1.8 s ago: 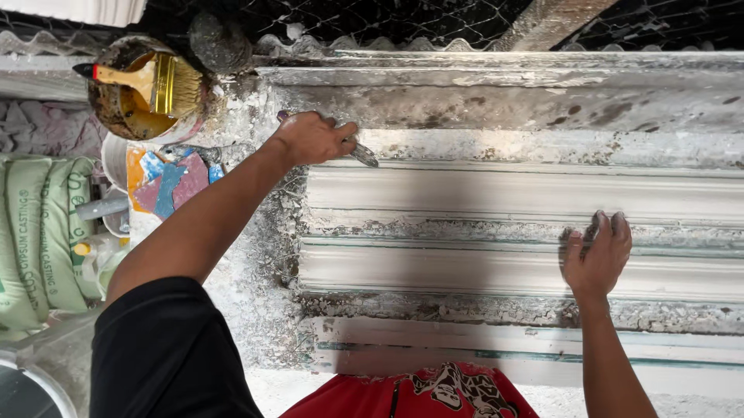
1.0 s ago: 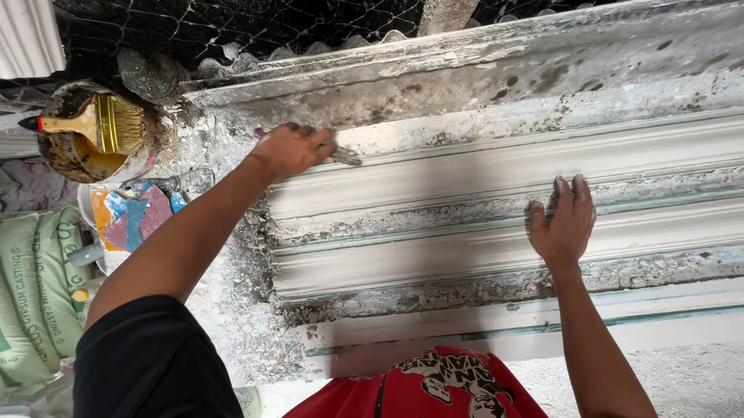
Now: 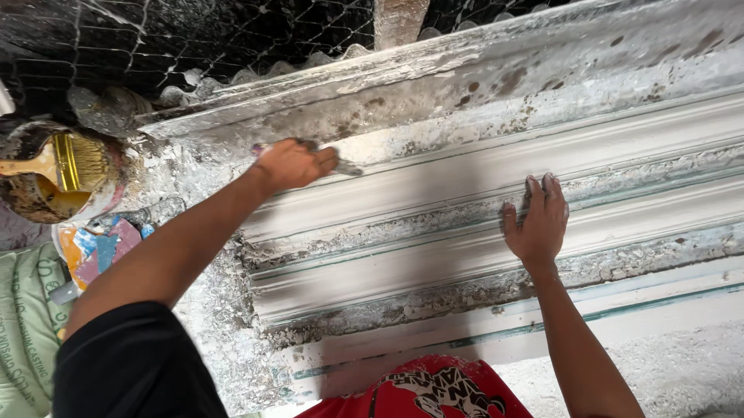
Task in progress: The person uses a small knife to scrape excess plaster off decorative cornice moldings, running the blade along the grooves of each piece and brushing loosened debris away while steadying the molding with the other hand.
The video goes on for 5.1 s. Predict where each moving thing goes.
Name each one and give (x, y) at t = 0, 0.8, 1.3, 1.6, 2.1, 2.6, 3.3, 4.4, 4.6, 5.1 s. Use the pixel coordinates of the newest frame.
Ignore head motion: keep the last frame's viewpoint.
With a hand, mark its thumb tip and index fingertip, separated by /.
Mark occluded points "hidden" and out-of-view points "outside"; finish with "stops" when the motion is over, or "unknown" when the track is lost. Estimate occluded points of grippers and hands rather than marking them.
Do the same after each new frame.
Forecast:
putty knife with purple handle: (335, 165) (481, 134) (441, 139) (544, 101) (501, 117) (505, 122) (539, 111) (509, 117) stops
left hand: (310, 162)/(333, 156) (473, 135)/(474, 128) (430, 141)/(449, 133) (537, 106)/(540, 99) (501, 120)/(507, 101) (517, 126)/(514, 103) (529, 113)/(529, 107) (518, 119)/(518, 109) (517, 117)/(518, 110) (522, 111)/(515, 106)
right hand: (509, 205)/(531, 178) (503, 209)/(529, 181) (490, 207)/(515, 181) (480, 220)/(497, 185) (707, 143)/(736, 120) (705, 150)/(729, 126) stops

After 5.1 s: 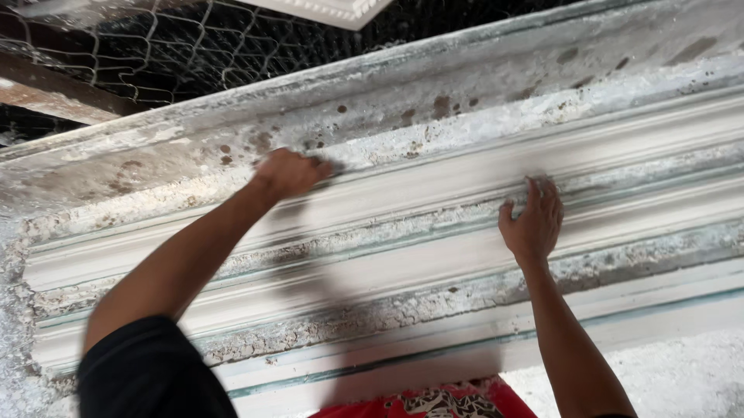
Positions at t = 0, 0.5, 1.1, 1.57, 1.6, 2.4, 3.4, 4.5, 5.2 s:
putty knife with purple handle: (319, 171) (366, 160) (358, 164) (396, 160) (404, 157) (371, 158) (517, 129) (494, 131) (518, 134)
left hand: (323, 166)/(324, 160) (374, 167)/(375, 156) (349, 168)/(365, 157) (379, 158)/(395, 150) (385, 156)/(399, 149) (357, 160)/(379, 148) (508, 135)/(509, 131) (475, 134)/(481, 136) (515, 134)/(520, 128)
right hand: (512, 202)/(531, 179) (510, 200)/(530, 177) (514, 203)/(529, 180) (515, 207)/(531, 184) (515, 208)/(531, 185) (511, 202)/(526, 181) (655, 181)/(671, 156) (654, 187)/(676, 157) (654, 191)/(673, 163)

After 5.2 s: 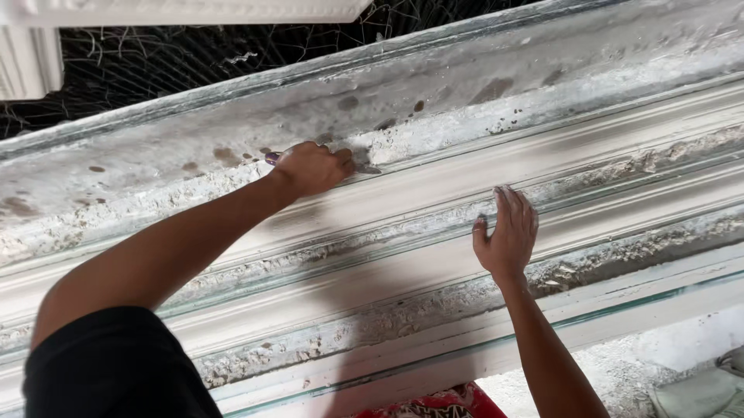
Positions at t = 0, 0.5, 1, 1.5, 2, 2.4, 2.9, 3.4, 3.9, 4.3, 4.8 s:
putty knife with purple handle: (350, 166) (332, 154) (238, 179) (330, 155) (338, 155) (452, 134) (415, 131) (569, 90) (537, 289) (507, 262) (559, 270)
left hand: (345, 166)/(354, 158) (313, 163)/(327, 139) (223, 198)/(242, 182) (315, 166)/(343, 152) (324, 171)/(332, 151) (435, 136)/(450, 126) (399, 141)/(412, 125) (560, 107)/(557, 89) (538, 304)/(533, 282) (512, 291)/(502, 267) (558, 286)/(550, 284)
right hand: (485, 220)/(500, 194) (487, 214)/(500, 189) (485, 216)/(497, 191) (487, 215)/(499, 191) (487, 217)/(499, 192) (486, 218)/(497, 193) (464, 219)/(480, 192) (665, 241)/(674, 224) (620, 263)/(621, 251) (614, 322)/(609, 311) (636, 302)/(623, 302)

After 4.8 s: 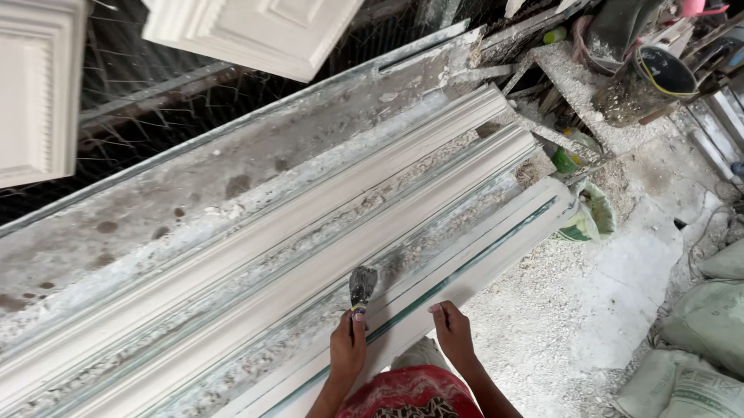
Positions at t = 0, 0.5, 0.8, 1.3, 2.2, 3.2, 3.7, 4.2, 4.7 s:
putty knife with purple handle: (359, 302) (403, 269) (377, 277) (284, 221) (335, 178) (417, 132) (446, 118) (413, 212) (354, 362)
left hand: (358, 315)/(361, 318) (406, 279)/(396, 271) (383, 284)/(376, 284) (283, 221)/(289, 217) (336, 184)/(337, 183) (417, 139)/(418, 136) (452, 117)/(449, 115) (420, 214)/(411, 206) (366, 369)/(349, 364)
right hand: (435, 307)/(431, 311) (442, 264)/(438, 261) (429, 234)/(435, 239) (414, 194)/(416, 175) (413, 200)/(414, 179) (469, 160)/(474, 146) (469, 158)/(475, 143) (462, 154)/(470, 135) (382, 303)/(372, 288)

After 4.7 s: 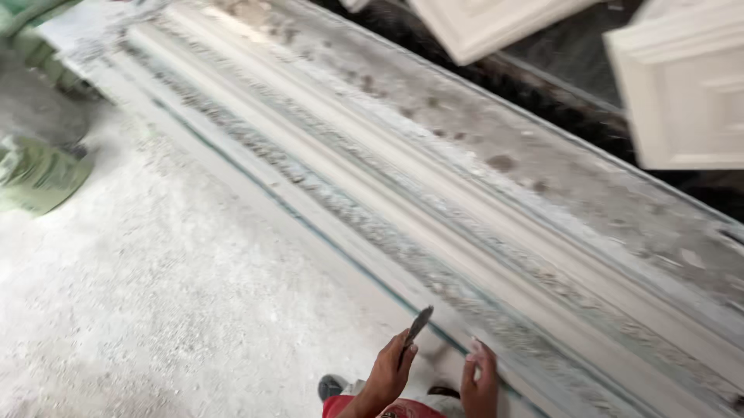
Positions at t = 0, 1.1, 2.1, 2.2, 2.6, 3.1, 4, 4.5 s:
putty knife with purple handle: (413, 332) (172, 237) (245, 96) (238, 90) (208, 60) (203, 67) (216, 95) (207, 101)
left hand: (411, 346)/(409, 329) (179, 248)/(172, 241) (252, 102)/(241, 98) (244, 92)/(231, 89) (221, 65)/(209, 65) (211, 66)/(214, 73) (201, 91)/(214, 97) (191, 99)/(206, 102)
right hand: (470, 347)/(478, 333) (248, 202)/(250, 206) (320, 124)/(354, 121) (319, 124)/(354, 123) (318, 123)/(350, 121) (324, 140)/(342, 136) (237, 180)/(244, 184) (226, 156)/(235, 154)

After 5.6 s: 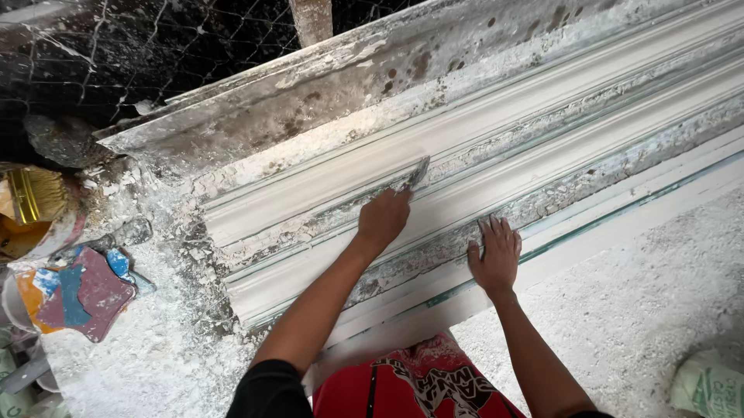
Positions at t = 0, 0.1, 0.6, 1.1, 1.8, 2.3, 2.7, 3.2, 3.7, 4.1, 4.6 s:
putty knife with purple handle: (413, 181) (392, 191) (459, 163) (390, 192) (433, 178) (378, 228) (357, 280) (320, 289) (213, 275) (197, 278) (204, 271)
left hand: (407, 199)/(411, 188) (385, 216)/(387, 208) (459, 175)/(453, 179) (383, 213)/(387, 201) (431, 189)/(432, 180) (378, 256)/(380, 233) (355, 304)/(341, 279) (313, 312)/(308, 287) (202, 305)/(214, 280) (176, 298)/(201, 282) (190, 289)/(216, 273)
right hand: (474, 242)/(483, 221) (473, 243)/(482, 222) (470, 242)/(480, 224) (469, 240)/(478, 222) (470, 239)/(478, 222) (467, 231)/(476, 214) (470, 233)/(475, 220) (436, 272)/(435, 260) (405, 262)/(415, 243) (411, 268)/(419, 252) (412, 271)/(419, 258)

